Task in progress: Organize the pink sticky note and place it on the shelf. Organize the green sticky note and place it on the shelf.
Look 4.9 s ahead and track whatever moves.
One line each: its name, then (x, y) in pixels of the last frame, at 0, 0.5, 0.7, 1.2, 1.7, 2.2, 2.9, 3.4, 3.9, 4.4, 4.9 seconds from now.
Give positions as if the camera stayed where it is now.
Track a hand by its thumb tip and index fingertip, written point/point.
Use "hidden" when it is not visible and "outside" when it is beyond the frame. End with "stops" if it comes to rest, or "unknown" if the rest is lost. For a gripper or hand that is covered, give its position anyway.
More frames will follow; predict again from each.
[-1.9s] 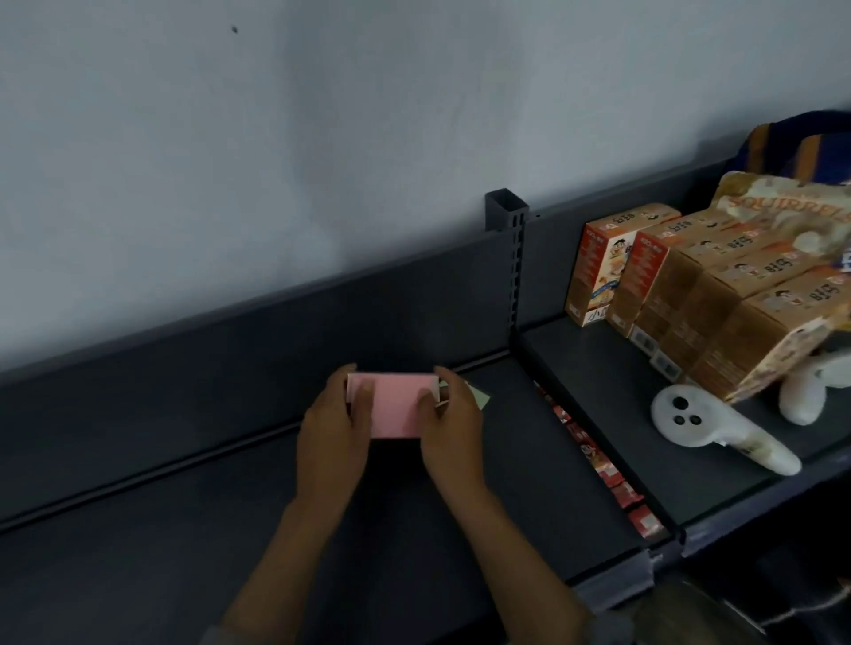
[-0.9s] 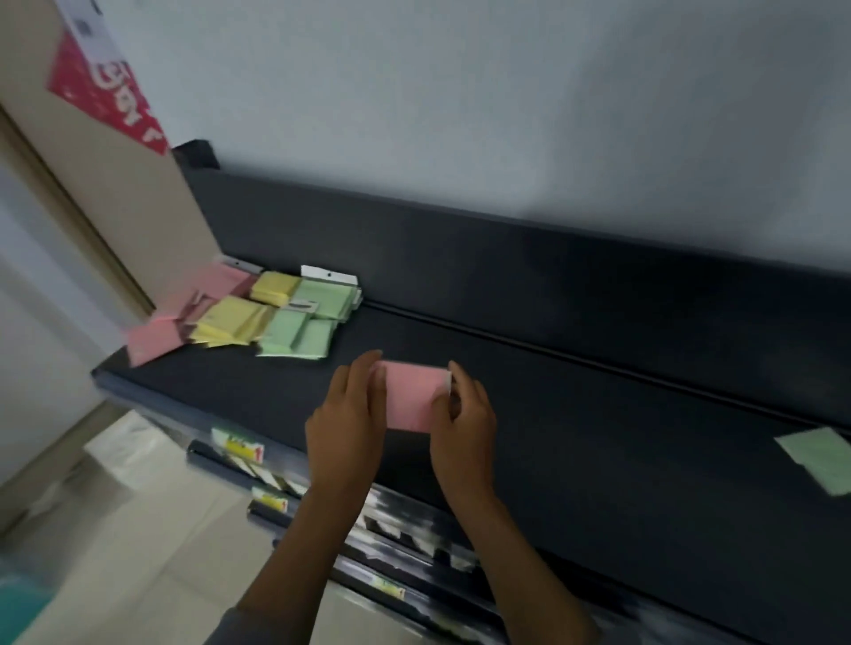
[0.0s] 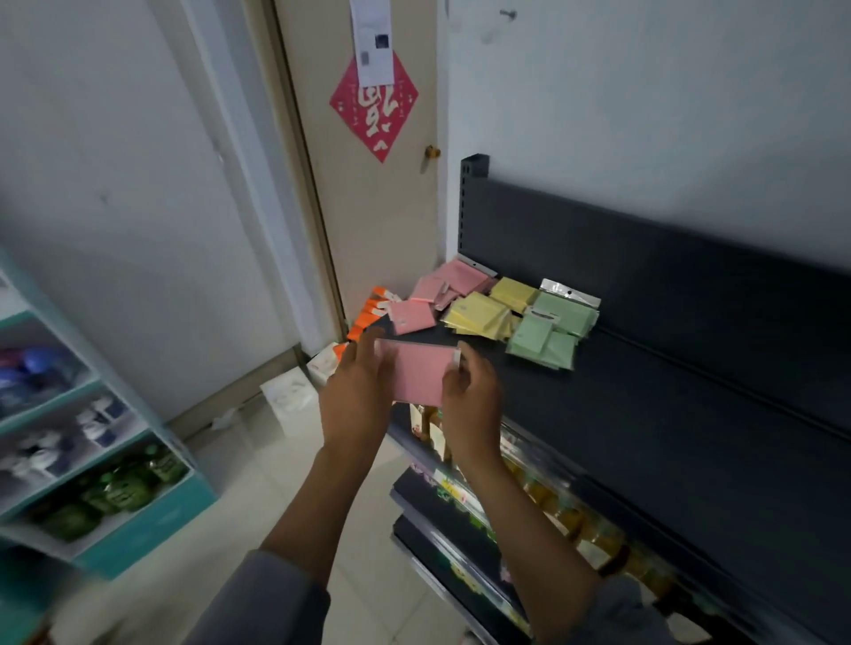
wide pink sticky note packs: (420, 372) (374, 316) (382, 287) (431, 273) (467, 268) stops
left hand: (385, 353)/(380, 332) (346, 303)/(341, 284) (360, 282)/(352, 253) (398, 277)/(411, 258) (437, 265)/(447, 259) (448, 264)/(452, 265) (505, 280)/(513, 279) (575, 334)/(582, 334) (753, 474)/(773, 472) outside outside
right hand: (454, 363)/(464, 337) (402, 300)/(407, 283) (408, 273)/(419, 257) (450, 268)/(452, 256) (465, 261)/(468, 264) (464, 257)/(462, 272) (506, 277)/(515, 277) (578, 341)/(599, 346) (765, 512)/(821, 524) outside outside

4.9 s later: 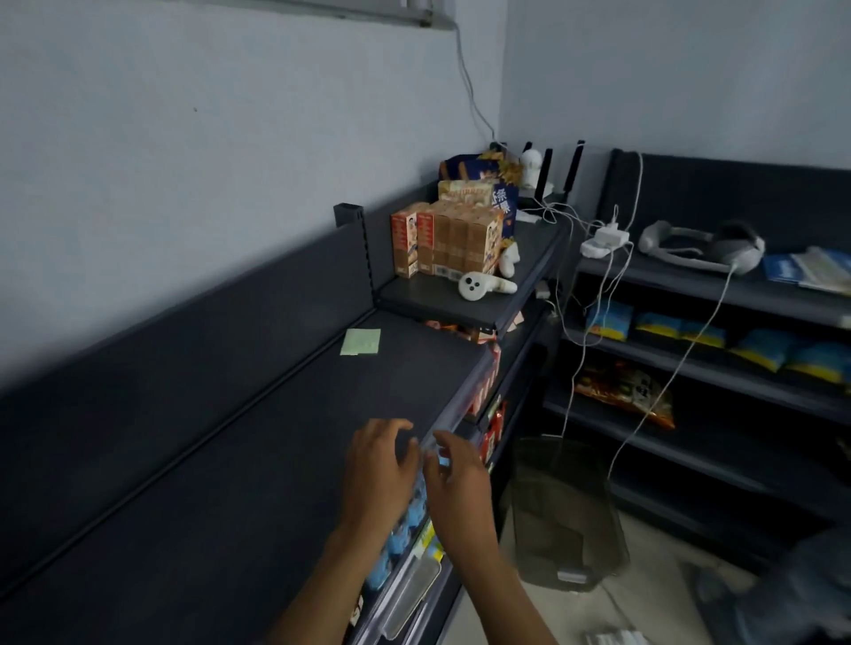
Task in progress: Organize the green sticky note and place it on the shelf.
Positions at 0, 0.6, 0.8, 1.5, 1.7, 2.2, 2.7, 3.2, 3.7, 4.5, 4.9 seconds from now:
green sticky note pack: (360, 342) (360, 342) (360, 342) (367, 338) (373, 337) (350, 363) (295, 416) (173, 576) outside outside outside
left hand: (415, 440)/(412, 424) (377, 365)/(377, 352) (373, 364)/(371, 350) (375, 337)/(354, 328) (373, 325)/(361, 334) (334, 338)/(340, 359) (269, 394)/(276, 415) (117, 595)/(138, 609) outside unknown
right hand: (430, 450)/(436, 428) (405, 375)/(405, 356) (398, 360)/(399, 344) (374, 337)/(375, 315) (379, 341)/(377, 327) (353, 347)/(353, 352) (298, 396)/(301, 404) (176, 547)/(191, 553) outside outside outside

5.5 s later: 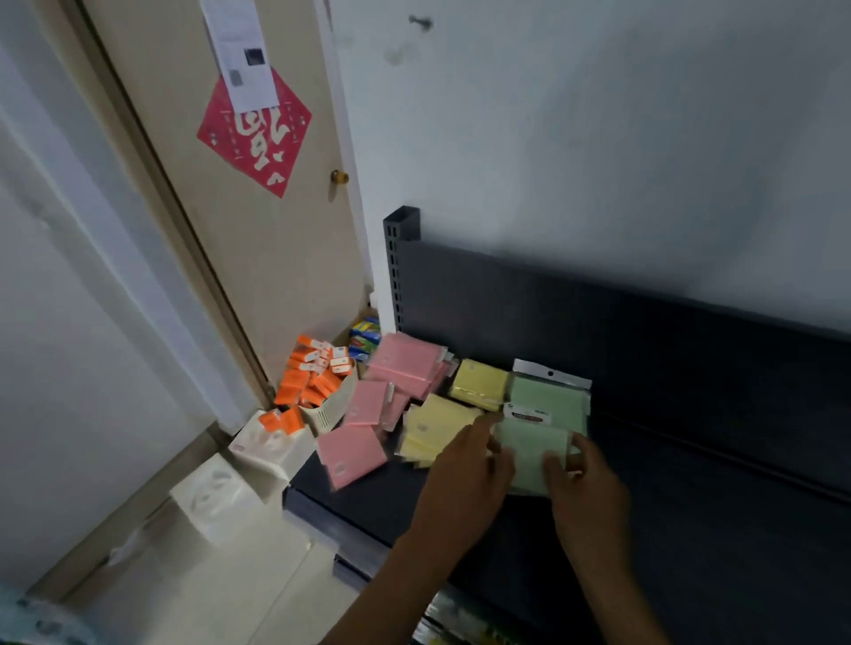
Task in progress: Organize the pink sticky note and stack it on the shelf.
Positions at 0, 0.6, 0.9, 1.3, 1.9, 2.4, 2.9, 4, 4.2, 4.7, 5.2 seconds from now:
wide pink sticky note packs: (408, 358) (408, 358) (408, 358) (408, 358) (404, 358) (406, 356) (401, 361) (378, 352) (366, 346) (379, 341) (360, 344)
left hand: (513, 449)/(508, 415) (426, 442)/(436, 422) (378, 425)/(381, 405) (360, 424)/(357, 390) (373, 424)/(374, 406) (390, 366)/(381, 342) (374, 344)/(378, 339) (348, 347)/(348, 329) (339, 346)/(336, 332) (349, 323)/(356, 315) (335, 340)/(321, 318)
right hand: (552, 451)/(553, 435) (529, 441)/(550, 426) (443, 437)/(451, 421) (390, 434)/(393, 421) (404, 390)/(406, 360) (405, 393)/(402, 352) (418, 378)/(408, 352) (391, 365)/(397, 355) (424, 353)/(423, 359) (377, 362)/(379, 346) (396, 381)/(414, 369)

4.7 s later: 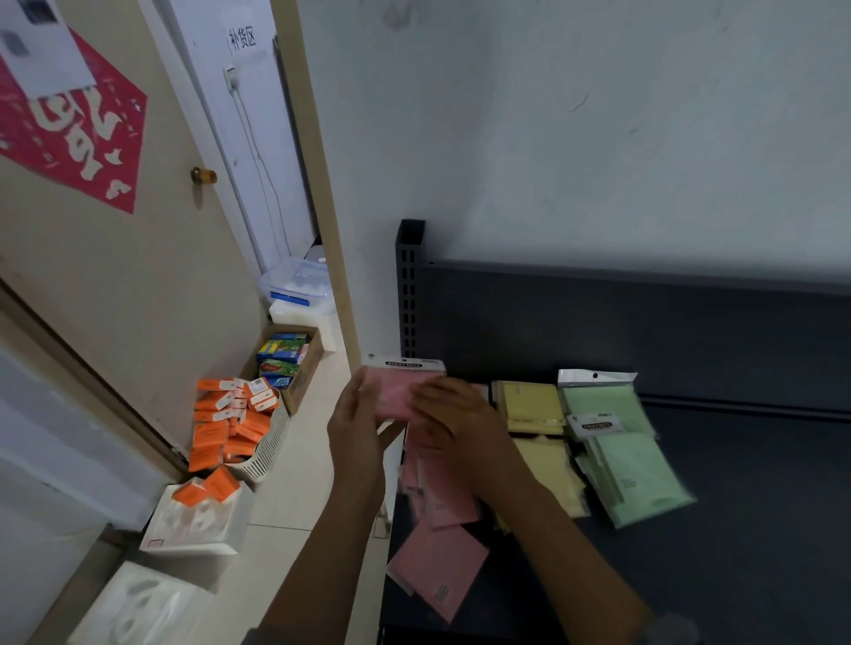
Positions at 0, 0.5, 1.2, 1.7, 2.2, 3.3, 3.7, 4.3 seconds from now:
wide pink sticky note packs: (400, 390) (367, 397) (414, 403) (445, 399) (450, 407) stops
square pink sticky note pack: (437, 412) (436, 413) (494, 368) (496, 382) (470, 441) (438, 549) (441, 565) (391, 526)
square pink sticky note pack: (439, 567) (439, 567) (439, 567) (439, 567) (439, 567) (433, 591) (446, 595) (406, 552)
small pink sticky note packs: (444, 489) (444, 489) (444, 489) (444, 489) (444, 489) (431, 493) (413, 480) (415, 472)
left hand: (371, 382)/(369, 368) (347, 405)/(312, 381) (390, 402)/(366, 377) (435, 383)/(420, 360) (415, 411)/(412, 395) (424, 562)/(398, 552) (435, 581)/(405, 562) (364, 511)/(378, 479)
right hand: (421, 421)/(412, 399) (440, 433)/(450, 410) (510, 383)/(510, 361) (508, 386)/(512, 366) (479, 428)/(487, 405) (441, 491)/(453, 458) (403, 501)/(412, 444) (424, 483)/(420, 467)

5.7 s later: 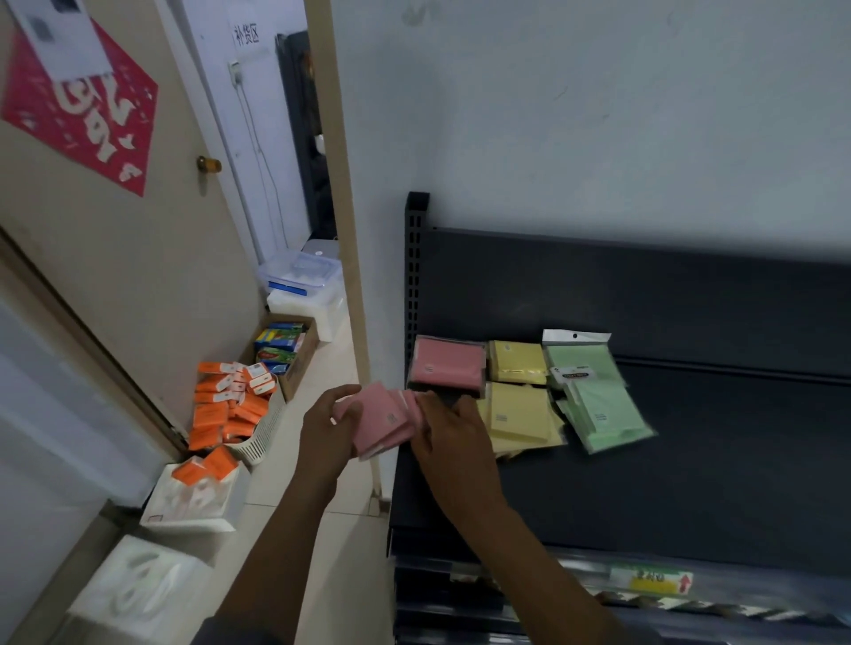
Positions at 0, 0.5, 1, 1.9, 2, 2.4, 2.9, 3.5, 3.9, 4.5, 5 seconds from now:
square pink sticky note pack: (374, 414) (370, 428) (334, 401) (429, 410) (438, 412) stops
square pink sticky note pack: (384, 434) (383, 446) (349, 419) hidden hidden hidden hidden hidden hidden hidden hidden
small pink sticky note packs: (416, 410) (407, 408) (403, 406) (437, 473) (435, 479) (444, 484) (441, 483) (442, 478) (449, 482) (443, 479) (441, 482)
left hand: (356, 397)/(359, 386) (354, 409)/(357, 395) (316, 388)/(315, 369) (421, 391)/(398, 381) (427, 391)/(411, 380) (422, 402)/(414, 383) (420, 467)/(411, 454) (423, 469)/(412, 460) (415, 484)/(418, 456) (444, 520)/(422, 444) (429, 506)/(414, 438)
right hand: (420, 436)/(423, 412) (422, 404)/(416, 374) (384, 440)/(393, 400) (453, 515)/(454, 470) (450, 518)/(447, 482) (436, 519)/(451, 482) (426, 510)/(457, 467) (449, 491)/(467, 471) (477, 488)/(474, 457) (454, 503)/(464, 451) (447, 523)/(456, 458)

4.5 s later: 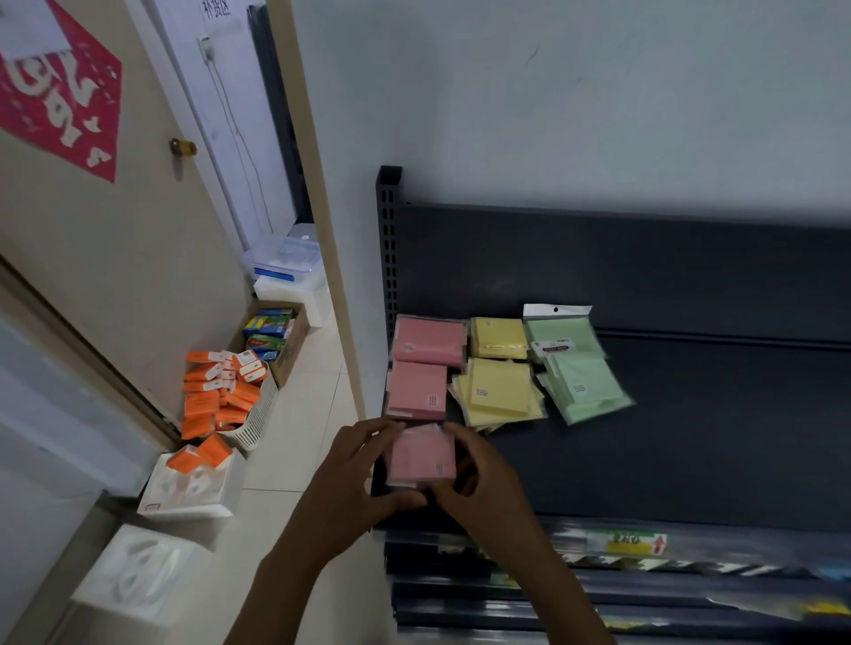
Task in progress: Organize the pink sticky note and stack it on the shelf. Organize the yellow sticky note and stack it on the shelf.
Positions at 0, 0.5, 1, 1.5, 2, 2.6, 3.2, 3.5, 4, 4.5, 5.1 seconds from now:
small pink sticky note packs: (422, 455) (420, 458) (425, 460) (407, 455) (409, 439) (411, 437) (398, 436) stops
small yellow sticky note pack: (500, 384) (500, 384) (500, 384) (500, 384) (500, 384) (497, 384) (530, 383) (526, 375) (522, 335) (546, 334) (577, 334)
left hand: (422, 494)/(401, 421) (408, 481)/(392, 416) (398, 468)/(397, 421) (386, 473)/(390, 433) (391, 473)/(381, 432) (397, 470)/(388, 417) (504, 426)/(490, 361) (512, 432)/(499, 372) (497, 418)/(501, 363) (515, 427)/(503, 354) (513, 425)/(495, 357)
right hand: (433, 477)/(440, 427) (426, 497)/(434, 434) (405, 490)/(444, 451) (399, 488)/(417, 437) (398, 472)/(419, 428) (506, 410)/(508, 366) (517, 406)/(534, 362) (523, 398)/(539, 352) (521, 341)/(533, 323) (543, 339)/(556, 320) (583, 343)/(593, 322)

